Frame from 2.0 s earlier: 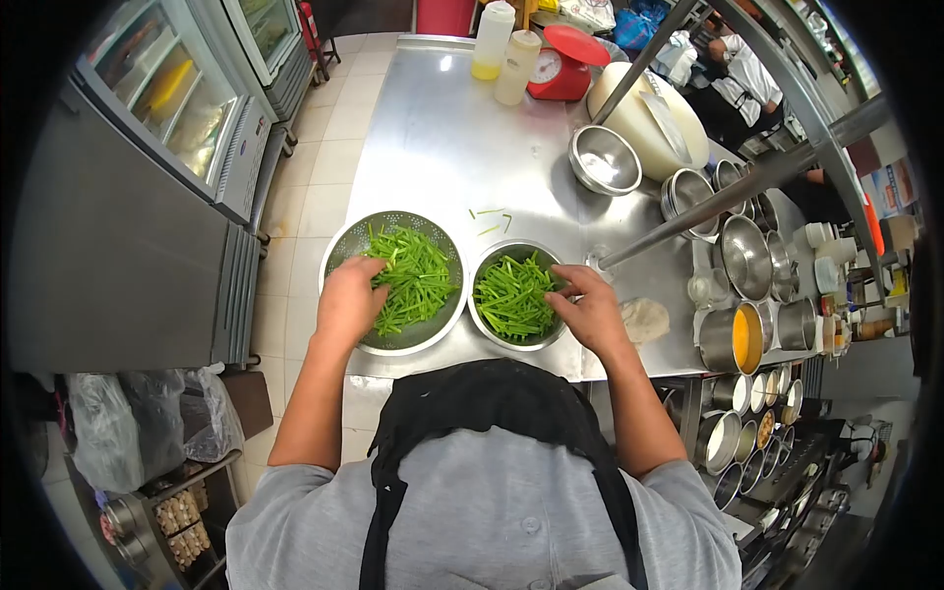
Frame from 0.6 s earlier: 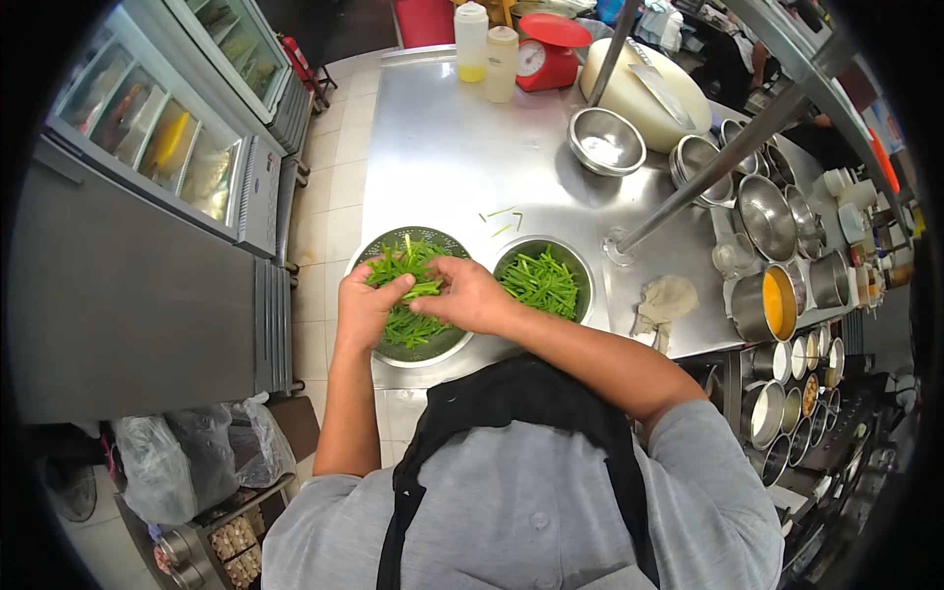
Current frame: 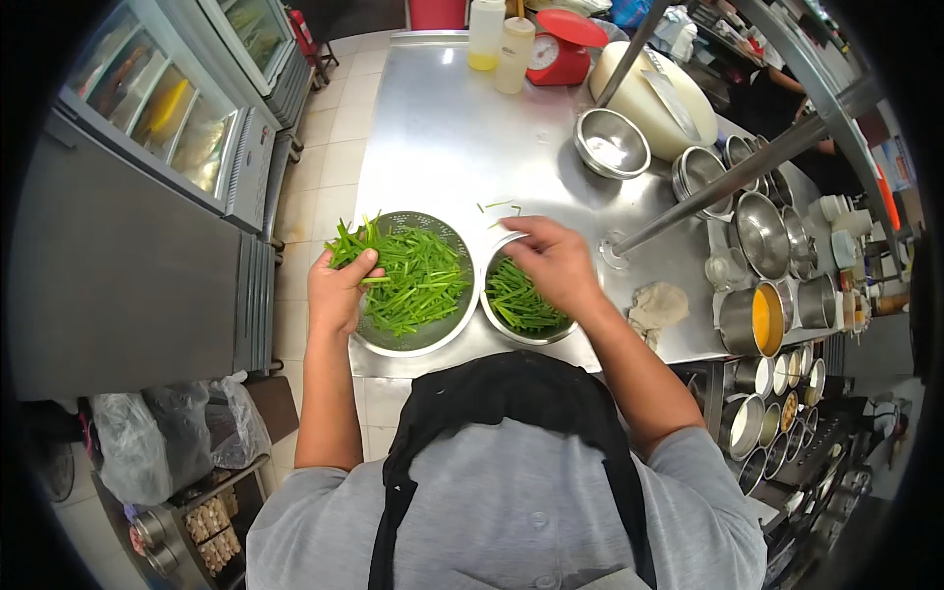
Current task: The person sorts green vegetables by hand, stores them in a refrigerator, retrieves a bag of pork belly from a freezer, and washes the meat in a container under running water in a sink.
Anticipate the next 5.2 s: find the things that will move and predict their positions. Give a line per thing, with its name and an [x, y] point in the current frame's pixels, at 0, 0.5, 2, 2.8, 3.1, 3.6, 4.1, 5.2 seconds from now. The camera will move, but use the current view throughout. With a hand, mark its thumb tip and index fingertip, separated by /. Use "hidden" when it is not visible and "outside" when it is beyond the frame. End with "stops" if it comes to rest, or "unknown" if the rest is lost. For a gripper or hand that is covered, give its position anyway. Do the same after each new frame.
handful of green stalks: [354, 248] [547, 279] hidden hidden hidden hidden hidden hidden
handful of green stalks: hidden hidden hidden hidden hidden hidden [404, 261] [490, 232]
left hand: [375, 251]/[367, 239] [526, 300]/[548, 270] [428, 304]/[423, 263] [426, 296]/[430, 259] [416, 271]/[406, 251] [413, 270]/[407, 248] [406, 266]/[399, 244] [498, 247]/[495, 227]
right hand: [510, 252]/[503, 227] [585, 282]/[582, 262] [565, 292]/[565, 272] [571, 291]/[572, 271] [566, 296]/[565, 271] [553, 285]/[547, 263] [576, 278]/[572, 256] [560, 293]/[552, 280]

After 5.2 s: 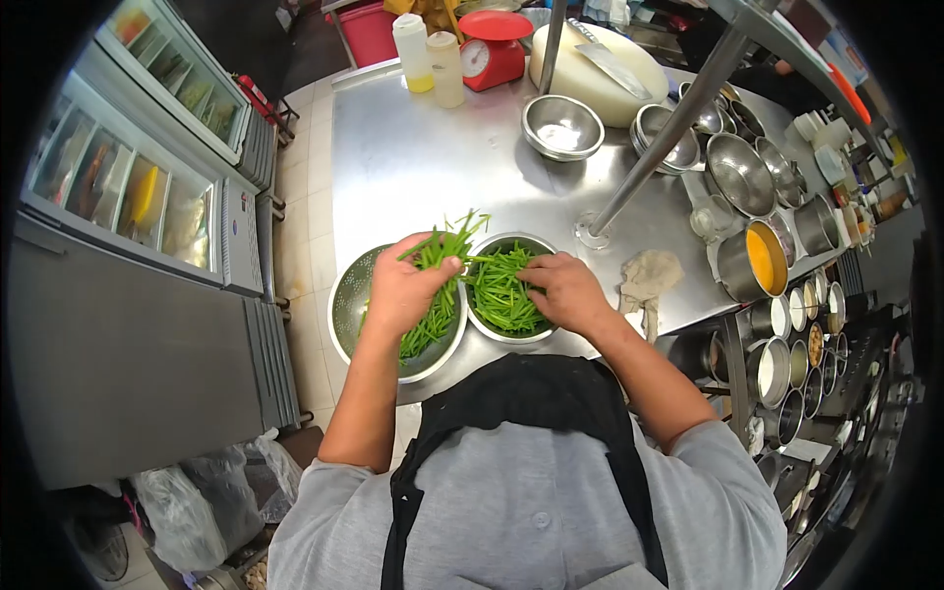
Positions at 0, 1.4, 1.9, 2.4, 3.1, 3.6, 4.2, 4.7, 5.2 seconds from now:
steel colander of green vegetables: [395, 313] [395, 313] [395, 313] [395, 313] [395, 313] [367, 342] [241, 306] [213, 228] [217, 168]
handful of green stalks: [445, 248] [524, 278] hidden hidden hidden hidden hidden hidden hidden
glass refrigerator door: [127, 187] [127, 187] [127, 187] [127, 187] [127, 187] [127, 187] [127, 187] [127, 187] [73, 142]
left hand: [455, 261]/[451, 242] [517, 284]/[521, 257] [441, 291]/[443, 269] [412, 338]/[403, 319] [402, 381]/[355, 368] [340, 379]/[348, 375] [149, 307]/[143, 294] [80, 279]/[66, 264] [85, 196]/[65, 206]
right hand: [535, 288]/[525, 277] [557, 299]/[548, 286] [531, 297]/[520, 291] [520, 274]/[512, 269] [533, 370]/[536, 354] [411, 373]/[420, 373] [273, 316]/[278, 319] [241, 237]/[242, 242] [241, 177]/[244, 183]

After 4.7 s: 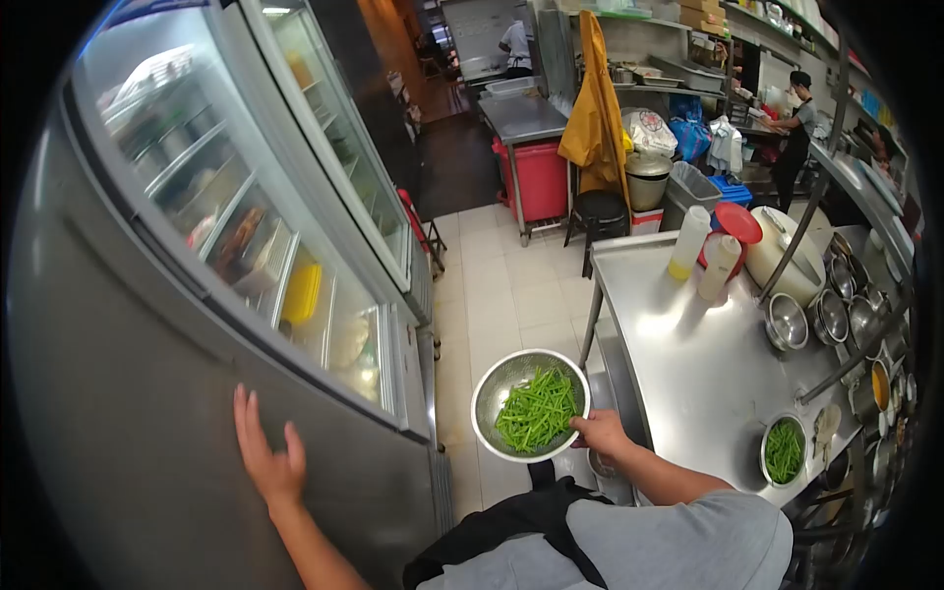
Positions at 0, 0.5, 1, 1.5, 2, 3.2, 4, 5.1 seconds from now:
steel colander of green vegetables: [531, 406] [512, 330] [463, 286] [483, 272] [503, 256] [314, 264] [300, 271] [300, 271]
glass refrigerator door: [236, 236] [277, 189] [256, 193] [259, 203] [307, 148] [320, 135] [320, 135] [236, 198]
left hand: [282, 429]/[253, 395] [275, 279]/[231, 276] [208, 264]/[186, 282] [198, 266]/[181, 303] [309, 188]/[271, 196] [353, 227]/[327, 212] [370, 327]/[356, 329] [305, 287]/[259, 285]
right hand: [572, 422]/[568, 426] [544, 344]/[542, 352] [494, 293]/[495, 301] [513, 276]/[516, 285] [534, 262]/[534, 270] [332, 259]/[336, 264] [481, 307]/[482, 303] [347, 340]/[339, 341]

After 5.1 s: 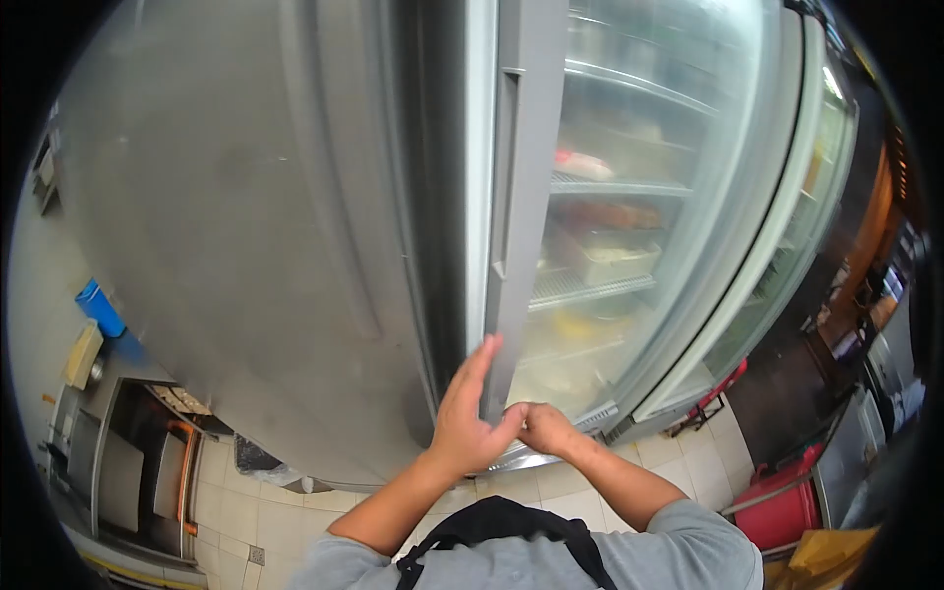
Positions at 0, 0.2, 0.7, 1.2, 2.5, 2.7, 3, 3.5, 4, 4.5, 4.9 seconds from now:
glass refrigerator door: [619, 214] [595, 204] outside stops
solid gray freezer door: [243, 229] [243, 229] [253, 268] [153, 419] [46, 371] [44, 364] [49, 357] [52, 358] [61, 362] [49, 346] hidden
left hand: [516, 404]/[489, 339] [465, 418]/[447, 370] [412, 317]/[348, 288] [165, 557]/[170, 494] unknown
right hand: [509, 428]/[509, 415] [495, 367]/[500, 365] [401, 393]/[428, 336] [424, 558]/[404, 505] outside outside unknown

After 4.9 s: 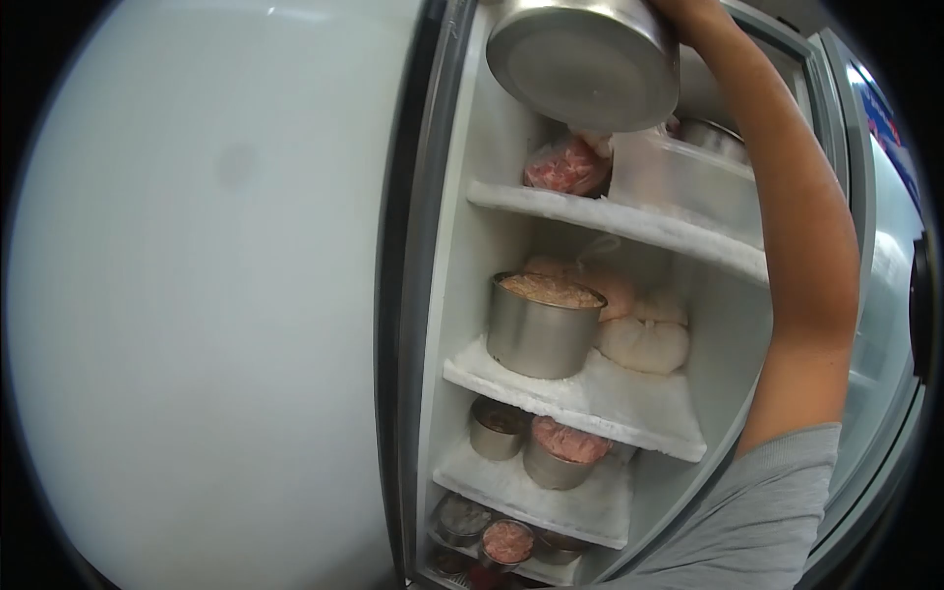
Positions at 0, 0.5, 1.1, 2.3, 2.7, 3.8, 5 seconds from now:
solid gray freezer door: [207, 288] [207, 288] [207, 288] [207, 288] [207, 288] [223, 547] outside
cylindrical steel pot: [584, 56] [660, 115] [700, 159] hidden [556, 126] hidden hidden
plastic bag of pork belly: [566, 167] [566, 167] hidden hidden [362, 189] hidden hidden
right hand: outside outside/[688, 21] [765, 139]/[765, 148] unknown

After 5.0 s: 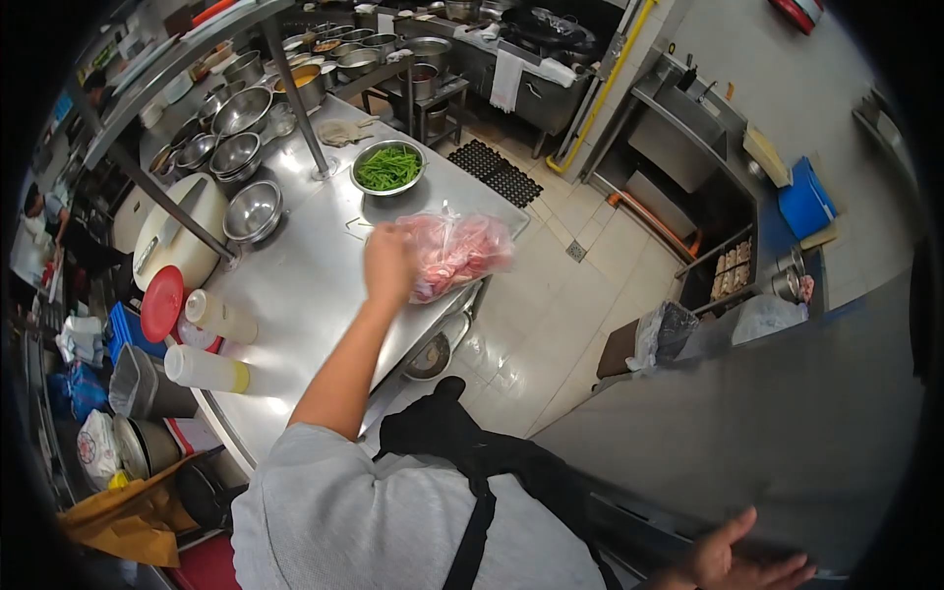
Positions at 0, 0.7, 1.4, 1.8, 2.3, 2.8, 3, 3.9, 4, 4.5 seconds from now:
solid gray freezer door: [752, 435] [729, 427] [741, 433] [741, 433] [741, 433] [741, 433] [741, 433] hidden hidden hidden
plastic bag of pork belly: [450, 254] [445, 258] [445, 258] [445, 258] [445, 258] [446, 260] [464, 250] [550, 179] [558, 173] [737, 133]
few green stalk scraps: [356, 227] [360, 222] [360, 229] [391, 197] [521, 244] [698, 311] hidden hidden hidden hidden
left hand: [410, 245]/[406, 229] [360, 232]/[361, 230] [362, 236]/[357, 237] [388, 198]/[389, 210] [519, 246]/[520, 256] [453, 240]/[432, 224] [470, 225]/[454, 211] [564, 158]/[559, 159] [580, 154]/[575, 156] [741, 121]/[739, 116]
right hand: [756, 518]/[791, 545] [812, 505]/[837, 547] [776, 453]/[802, 455] [664, 370]/[674, 358] [535, 255]/[539, 232] [698, 314]/[700, 314] [673, 318]/[679, 323] [677, 279]/[679, 285] [683, 273]/[684, 279] [749, 187]/[751, 190]

